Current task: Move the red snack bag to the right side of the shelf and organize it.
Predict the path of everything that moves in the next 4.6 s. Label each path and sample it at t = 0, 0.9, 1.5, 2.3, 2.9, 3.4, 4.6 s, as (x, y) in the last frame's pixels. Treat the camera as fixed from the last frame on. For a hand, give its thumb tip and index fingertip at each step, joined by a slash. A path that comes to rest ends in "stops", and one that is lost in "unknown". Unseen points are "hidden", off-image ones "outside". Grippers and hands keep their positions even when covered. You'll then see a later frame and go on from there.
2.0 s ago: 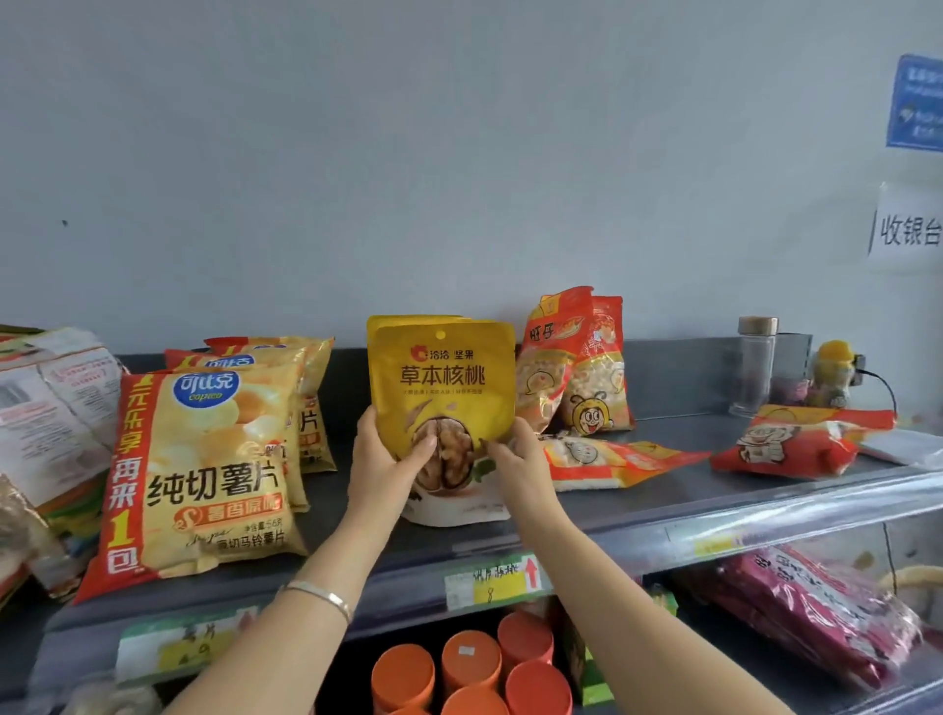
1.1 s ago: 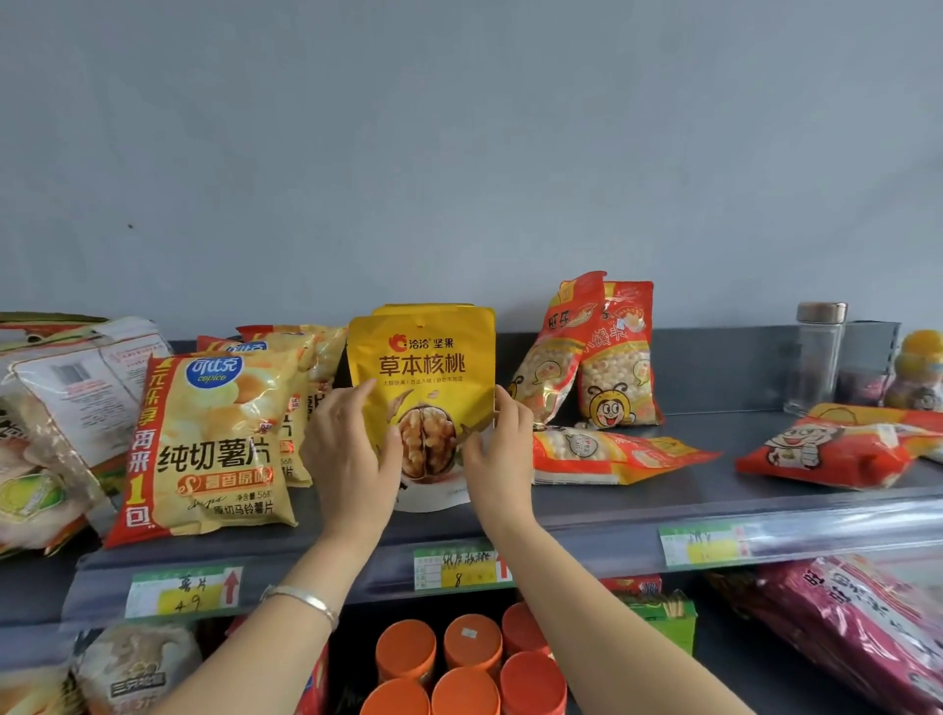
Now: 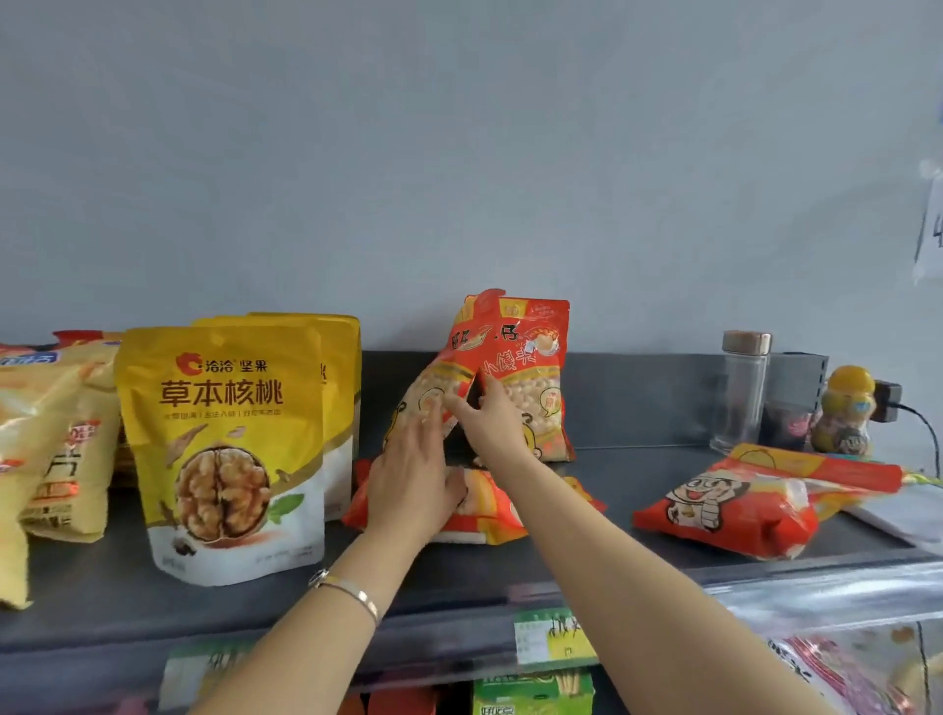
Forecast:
red mini-bun snack bag with bee cartoon: (446, 376) (552, 388) (546, 389) (569, 401) (577, 330) stops
red mini-bun snack bag with cow cartoon: (474, 506) (474, 506) (474, 506) (493, 527) (520, 549) (508, 549) (600, 414)
left hand: (462, 457)/(430, 387) (520, 432)/(468, 379) (535, 447)/(499, 424) (525, 482)/(476, 490) (490, 480)/(482, 500) (523, 487)/(476, 503) (510, 433)/(512, 408)
right hand: (446, 392)/(467, 382) (567, 387)/(561, 391) (563, 400)/(568, 379) (538, 411)/(530, 411) (521, 500)/(505, 497) (571, 502)/(557, 479) (588, 416)/(592, 380)

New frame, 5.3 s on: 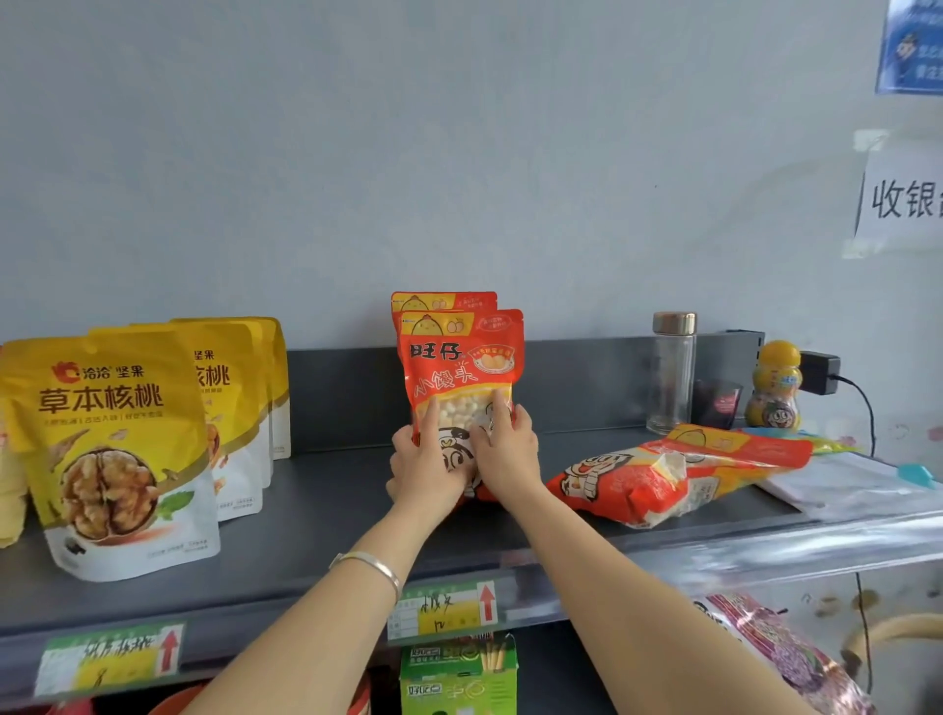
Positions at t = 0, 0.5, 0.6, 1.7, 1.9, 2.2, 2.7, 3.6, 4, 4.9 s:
red mini-bun snack bag with cow cartoon: (461, 401) (437, 318) stops
red mini-bun snack bag with cow cartoon: (670, 472) (670, 472) (666, 475) (617, 406) (536, 401) (477, 429) (472, 421) (462, 414) stops
left hand: (472, 453)/(433, 394) (612, 443)/(587, 389) (652, 475)/(628, 430) (581, 409)/(529, 379) (534, 463)/(470, 380) (492, 484)/(439, 389) (472, 482)/(422, 390) (507, 492)/(498, 413) (490, 497)/(476, 412) (500, 511)/(505, 433)
right hand: (475, 423)/(493, 390) (632, 395)/(627, 376) (672, 421)/(676, 400) (622, 411)/(624, 402) (553, 409)/(554, 398) (483, 446)/(505, 410) (473, 465)/(495, 399) (512, 520)/(503, 421) (531, 526)/(503, 487) (524, 457)/(525, 469)

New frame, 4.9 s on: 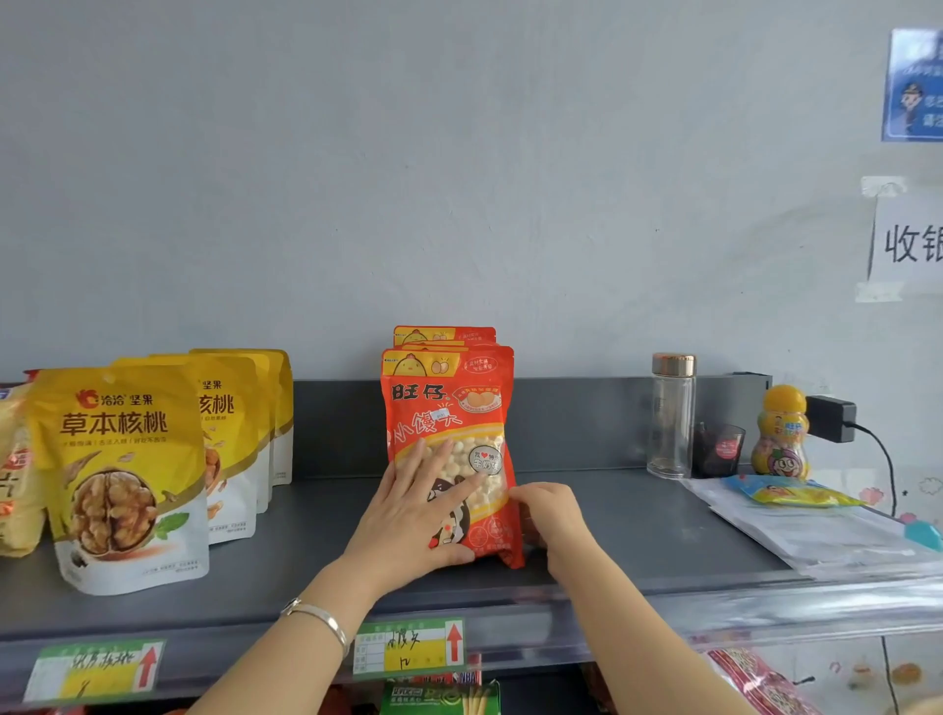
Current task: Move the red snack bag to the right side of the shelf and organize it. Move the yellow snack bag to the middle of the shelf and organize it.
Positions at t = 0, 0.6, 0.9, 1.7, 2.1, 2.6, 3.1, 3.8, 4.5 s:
yellow walnut pouch: (122, 478) (122, 478) (122, 478) (122, 478) (122, 478) (122, 478) (122, 478) (152, 471) (196, 473)
red mini-bun snack bag with cow cartoon: (449, 454) (449, 463) (436, 463) (435, 469) (432, 467) (440, 445) stops
left hand: (478, 549)/(483, 471) (428, 398)/(415, 394) (398, 393)/(414, 397) (393, 403)/(384, 397) (411, 440)/(370, 409) (366, 454)/(360, 419) (163, 478)/(183, 453) (89, 503)/(88, 458) (56, 455)/(84, 443)
right hand: (509, 494)/(509, 506) (471, 402)/(509, 404) (447, 413)/(462, 404) (460, 411)/(479, 412) (465, 432)/(482, 435) (427, 435)/(432, 422) (224, 466)/(237, 444) (211, 476)/(207, 480) (263, 449)/(240, 468)

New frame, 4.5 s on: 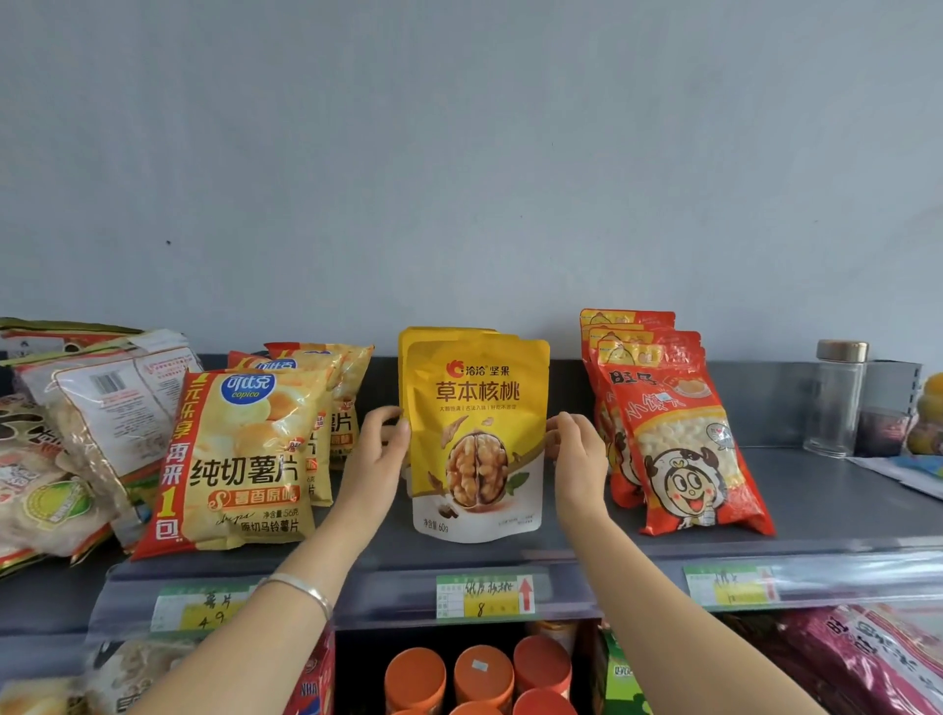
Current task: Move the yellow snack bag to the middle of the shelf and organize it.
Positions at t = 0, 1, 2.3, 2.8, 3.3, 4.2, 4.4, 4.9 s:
yellow paper-shell walnut pouch: (407, 413) (469, 341) (477, 337) stops
yellow paper-shell walnut pouch: (531, 398) (531, 398) (467, 336) (474, 338) (473, 337) hidden hidden hidden
left hand: (405, 416)/(408, 407) (446, 330)/(448, 331) (432, 311)/(436, 322) (436, 309)/(445, 323) (428, 303)/(438, 316) (378, 371)/(409, 378) (378, 385)/(420, 387) (424, 405)/(467, 405)
right hand: (562, 416)/(542, 432) (495, 336)/(493, 340) (489, 327)/(488, 326) (505, 330)/(505, 333) (513, 329)/(513, 325) (559, 370)/(550, 365) (568, 384)/(551, 377) (542, 410)/(521, 429)

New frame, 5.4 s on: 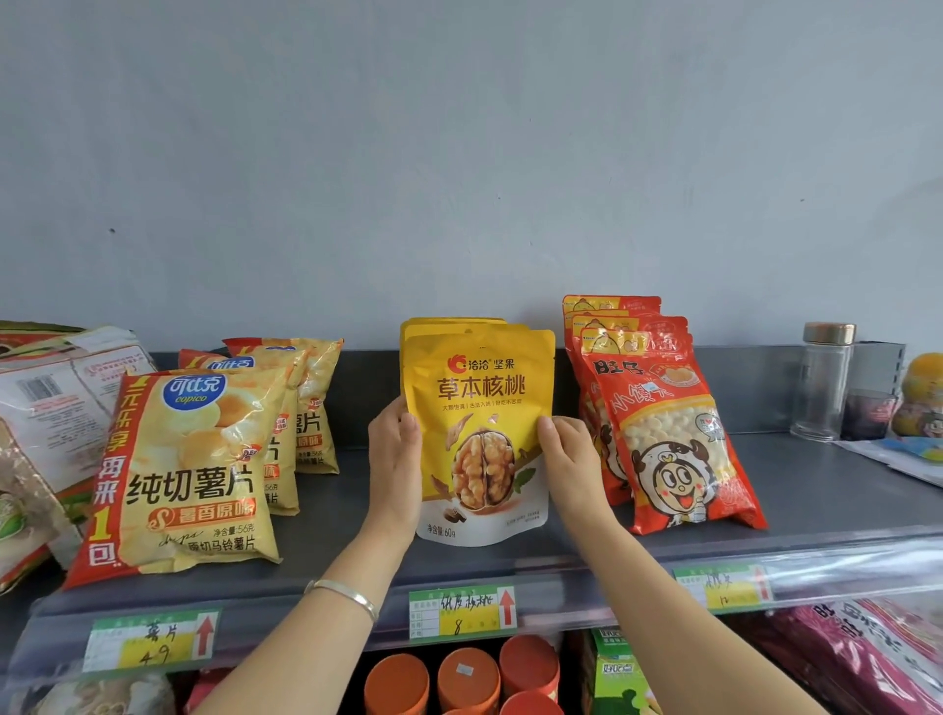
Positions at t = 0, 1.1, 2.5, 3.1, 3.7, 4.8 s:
left hand: (426, 396)/(455, 395) (321, 505)/(324, 493) (94, 492)/(82, 442) outside outside outside
right hand: (542, 415)/(529, 427) (438, 486)/(437, 485) (170, 470)/(219, 422) outside outside outside

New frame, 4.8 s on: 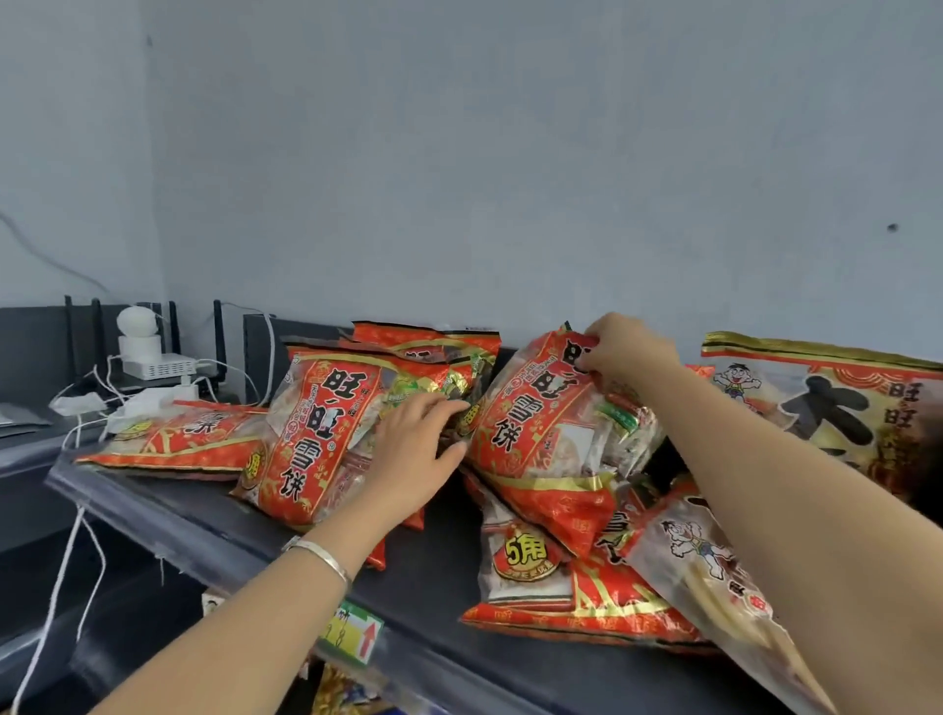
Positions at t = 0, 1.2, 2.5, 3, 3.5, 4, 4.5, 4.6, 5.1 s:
red rice cracker bag: (557, 435) (555, 417) (564, 407) (538, 417) (461, 476) hidden hidden hidden hidden
red rice cracker bag: (575, 579) (579, 558) (537, 521) (522, 526) (570, 531) (534, 464) (542, 480) (539, 473) (542, 492)
left hand: (465, 434)/(466, 392) (533, 477)/(509, 487) (491, 436)/(485, 424) (483, 435)/(472, 422) (529, 385)/(506, 379) (518, 380)/(506, 328) (541, 426)/(513, 353) (555, 443)/(549, 377) (538, 447)/(542, 416)
right hand: (581, 363)/(588, 358) (587, 408)/(604, 374) (628, 370)/(609, 369) (623, 398)/(630, 400) (618, 509)/(611, 518) (650, 444)/(670, 447) (667, 415)/(668, 428) (664, 405)/(663, 416) (608, 386)/(617, 372)

